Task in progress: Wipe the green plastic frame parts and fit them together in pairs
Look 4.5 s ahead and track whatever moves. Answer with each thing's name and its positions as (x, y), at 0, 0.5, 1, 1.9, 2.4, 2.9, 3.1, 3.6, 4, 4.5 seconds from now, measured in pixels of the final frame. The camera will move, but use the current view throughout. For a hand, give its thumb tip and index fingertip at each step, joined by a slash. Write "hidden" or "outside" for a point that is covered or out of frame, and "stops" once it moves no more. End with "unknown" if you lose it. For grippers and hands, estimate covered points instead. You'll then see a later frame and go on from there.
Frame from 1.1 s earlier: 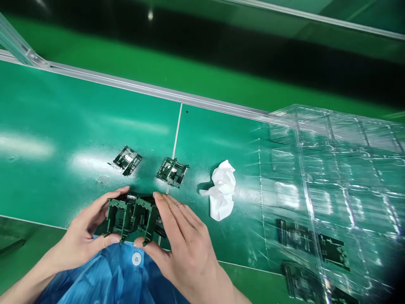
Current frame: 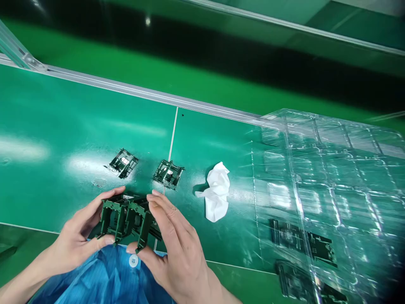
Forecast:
green plastic frame part: (114, 218) (106, 209) (106, 209) (106, 209) (106, 209) (106, 209) (110, 206) (120, 232) (127, 236) (129, 227)
green plastic frame part: (140, 222) (143, 226) (270, 280) (217, 254) (286, 287) (171, 235) (146, 217) (152, 229) (156, 233) (156, 232)
white wiping cloth: (216, 193) (216, 193) (222, 200) (215, 220) (210, 234) (206, 217) stops
left hand: (113, 231)/(115, 191) (92, 224)/(84, 191) (202, 199)/(221, 199) unknown
right hand: (138, 232)/(145, 199) (127, 249)/(146, 206) (242, 271)/(287, 258) (207, 256)/(215, 242) (261, 287)/(339, 295) (164, 248)/(179, 216) (139, 232)/(149, 199) (155, 252)/(164, 204) (156, 258)/(169, 208) (150, 251)/(171, 214)

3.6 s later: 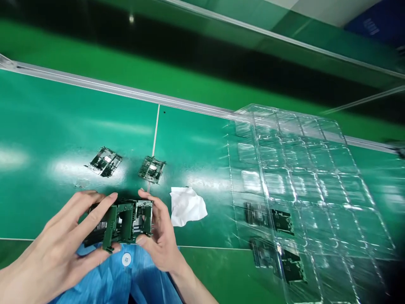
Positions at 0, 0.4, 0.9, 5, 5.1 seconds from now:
green plastic frame part: (104, 225) (111, 229) (114, 221) (313, 223) (313, 223)
green plastic frame part: (137, 220) (139, 223) (140, 222) (328, 269) (328, 269)
left hand: (112, 234)/(118, 193) (113, 240)/(119, 197) (110, 236)/(115, 195) (93, 173)/(89, 142) (108, 172)/(102, 138)
right hand: (139, 240)/(148, 195) (140, 245)/(152, 199) (136, 241)/(153, 203) unknown

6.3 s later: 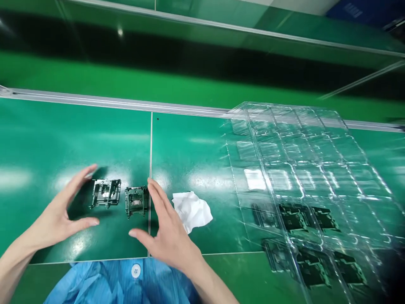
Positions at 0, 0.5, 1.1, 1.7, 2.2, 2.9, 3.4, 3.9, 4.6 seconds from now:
green plastic frame part: (106, 193) (114, 201) (107, 222) (105, 228) (101, 242) (102, 242) (98, 201) (95, 204) (95, 200)
green plastic frame part: (137, 200) (139, 201) (123, 230) (133, 224) (134, 236) (134, 239) (143, 204) (160, 217) (157, 192)
left hand: (97, 212)/(88, 169) (114, 211)/(111, 182) (107, 240)/(109, 198) (107, 245)/(100, 203) (99, 264)/(96, 214) (105, 260)/(95, 216) (83, 218)/(95, 220) (77, 221)/(65, 227) (71, 187)/(96, 184)
right hand: (133, 228)/(146, 183) (136, 214)/(145, 180) (119, 245)/(129, 205) (135, 249)/(141, 204) (134, 270)/(147, 214) (132, 279)/(141, 208) (151, 219)/(146, 219) (164, 232)/(164, 243) (175, 190)/(157, 187)

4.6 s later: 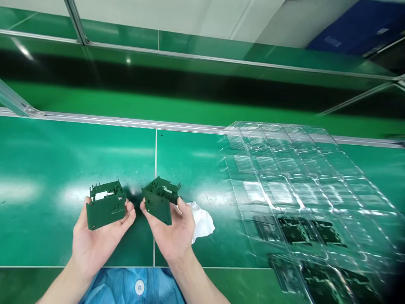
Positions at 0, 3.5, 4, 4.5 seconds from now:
left hand: (87, 193)/(107, 191) outside unknown

